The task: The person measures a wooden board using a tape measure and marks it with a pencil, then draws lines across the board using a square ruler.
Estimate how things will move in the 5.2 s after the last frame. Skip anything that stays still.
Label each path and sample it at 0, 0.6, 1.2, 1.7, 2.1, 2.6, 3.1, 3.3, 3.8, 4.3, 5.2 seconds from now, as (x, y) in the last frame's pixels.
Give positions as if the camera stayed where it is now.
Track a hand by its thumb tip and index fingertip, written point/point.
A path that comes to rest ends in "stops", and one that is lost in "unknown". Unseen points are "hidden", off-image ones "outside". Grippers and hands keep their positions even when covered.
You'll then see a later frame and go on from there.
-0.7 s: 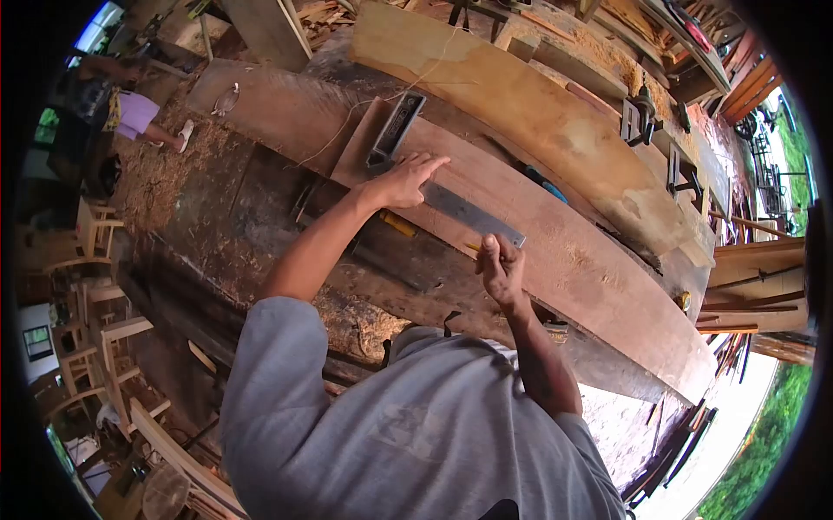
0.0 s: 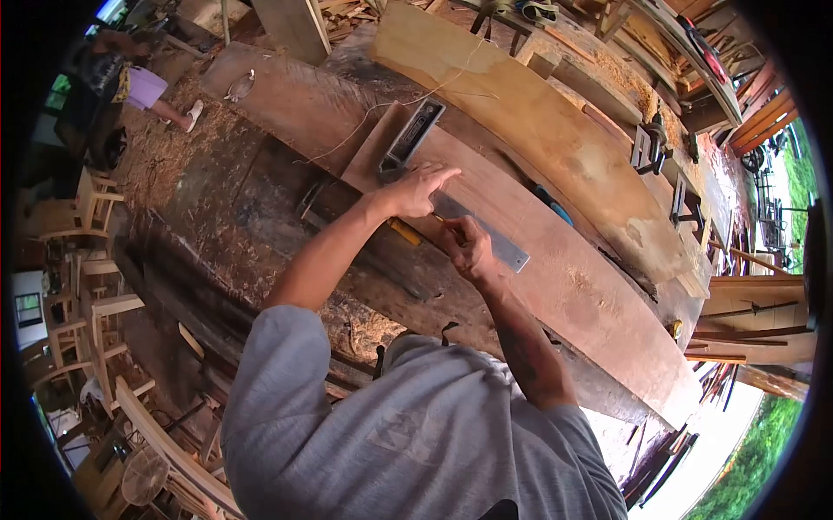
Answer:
metal try square: (440, 205) (439, 204) (437, 205) (438, 205) (440, 205) (438, 293) (452, 222) (440, 222) (436, 215) (446, 213) (454, 215)
yellow pencil: (444, 221) (444, 221) (441, 221) (443, 224) (503, 271) (579, 336) (485, 300) (478, 289) (481, 284) (494, 284) (534, 193)
left hand: (428, 202)/(461, 172) (423, 196)/(462, 175) (421, 198)/(459, 176) (421, 196)/(456, 179) (421, 195)/(455, 180) (423, 302)/(448, 253) (450, 227)/(440, 213) (438, 219)/(429, 213) (424, 212)/(411, 202) (430, 262)/(430, 258) (442, 261)/(434, 261)
right hand: (446, 231)/(449, 223) (443, 232)/(451, 227) (440, 232)/(449, 227) (441, 232)/(448, 227) (440, 231)/(448, 227) (546, 347)/(568, 332) (457, 333)/(480, 301) (456, 326)/(469, 295) (454, 317)/(467, 289) (462, 308)/(484, 286) (509, 207)/(527, 191)

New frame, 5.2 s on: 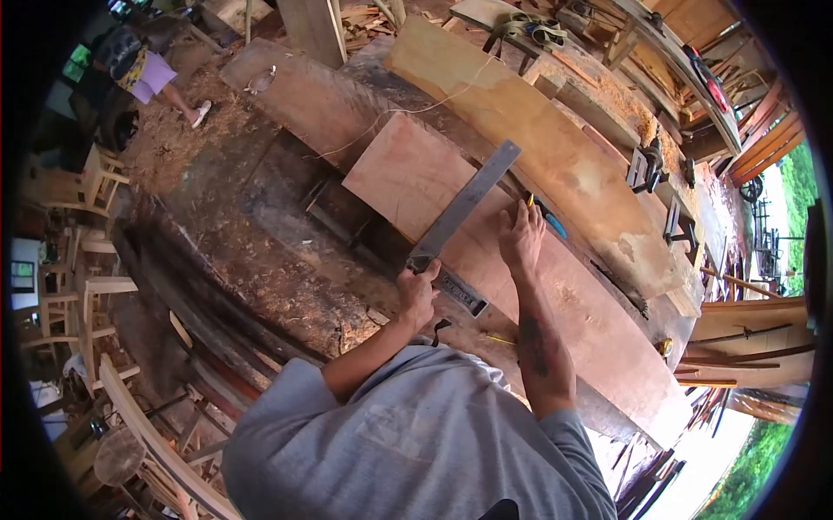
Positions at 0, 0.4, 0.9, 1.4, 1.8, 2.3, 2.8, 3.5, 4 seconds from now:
metal try square: (453, 217) (451, 216) (446, 215) (449, 216) (449, 214) (449, 214) (441, 224) (460, 202) (445, 220)
yellow pencil: (530, 201) (530, 203) (529, 204) (529, 203) (529, 204) (535, 203) (436, 185) (421, 223) hidden

